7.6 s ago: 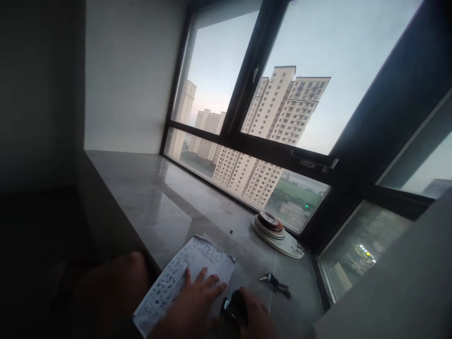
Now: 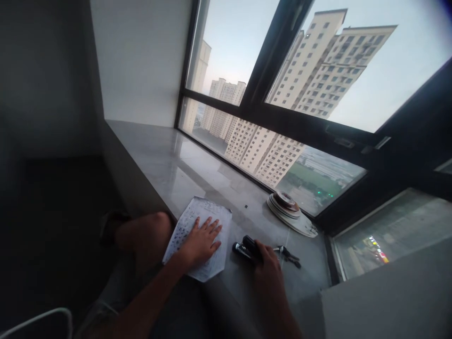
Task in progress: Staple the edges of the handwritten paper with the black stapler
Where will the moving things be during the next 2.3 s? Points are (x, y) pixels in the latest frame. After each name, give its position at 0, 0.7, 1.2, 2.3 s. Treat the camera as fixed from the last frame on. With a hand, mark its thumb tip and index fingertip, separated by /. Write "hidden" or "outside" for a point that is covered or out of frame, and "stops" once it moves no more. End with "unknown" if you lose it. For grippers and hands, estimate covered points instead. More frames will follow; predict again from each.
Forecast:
black stapler: (249, 250) (243, 242) stops
left hand: (221, 240)/(224, 225) (231, 246)/(230, 230) (235, 249)/(232, 232) (225, 239)/(227, 227)
right hand: (258, 256)/(253, 240) (242, 239)/(240, 231) (239, 239)/(236, 230) (233, 240)/(231, 229)

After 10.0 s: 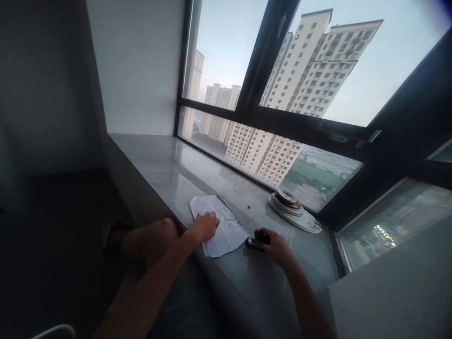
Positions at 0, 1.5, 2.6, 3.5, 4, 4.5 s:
handwritten paper: (218, 226) (218, 224) (214, 228) (224, 235) (227, 234) (224, 227)
black stapler: (259, 241) (237, 230) (259, 222) (267, 227) (279, 233) (266, 243)
left hand: (215, 226)/(218, 228) (236, 239)/(235, 223) (246, 208)/(252, 211) (217, 199)/(218, 201) (228, 217)/(233, 213) (228, 218)/(222, 207)
right hand: (261, 245)/(257, 237) (234, 226)/(238, 225) (262, 222)/(263, 212) (263, 221)/(266, 213) (276, 227)/(279, 221) (262, 237)/(258, 233)

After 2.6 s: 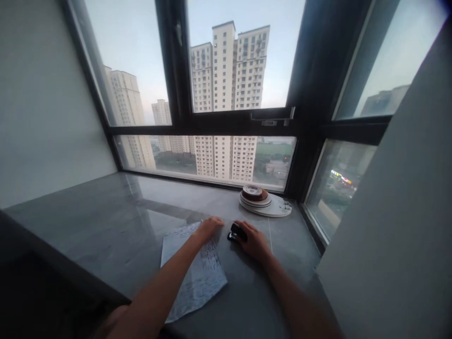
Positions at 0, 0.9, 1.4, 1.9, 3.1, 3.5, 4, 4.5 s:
handwritten paper: (193, 270) (205, 269) (205, 269) (199, 262) (199, 271) stops
black stapler: (238, 234) (242, 234) (254, 234) (241, 255) (236, 263) (235, 261) stops
left hand: (217, 228)/(225, 227) (183, 234)/(186, 235) (199, 254)/(205, 244) (200, 254)/(191, 241) (221, 284)/(220, 255) stops
right hand: (237, 237)/(234, 225) (238, 234)/(239, 224) (253, 234)/(253, 225) (241, 259)/(236, 256) (230, 250)/(234, 256) (232, 251)/(234, 253) stops

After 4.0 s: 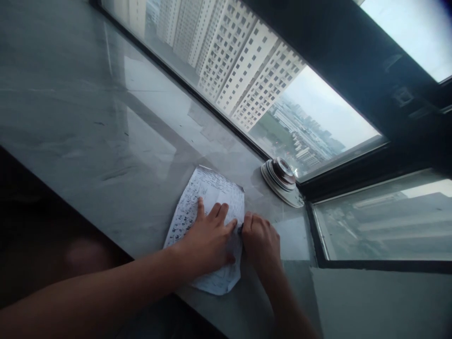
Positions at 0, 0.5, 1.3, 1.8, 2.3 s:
black stapler: (244, 231) (245, 230) (260, 235) (258, 229) (255, 227)
left hand: (237, 256)/(238, 221) (238, 256)/(238, 221) (235, 258)/(237, 218) (176, 149)/(182, 148) (179, 177)/(175, 180)
right hand: (251, 221)/(247, 224) (252, 224)/(247, 221) (252, 237)/(257, 230) (253, 228)/(260, 224) (254, 227)/(257, 222)

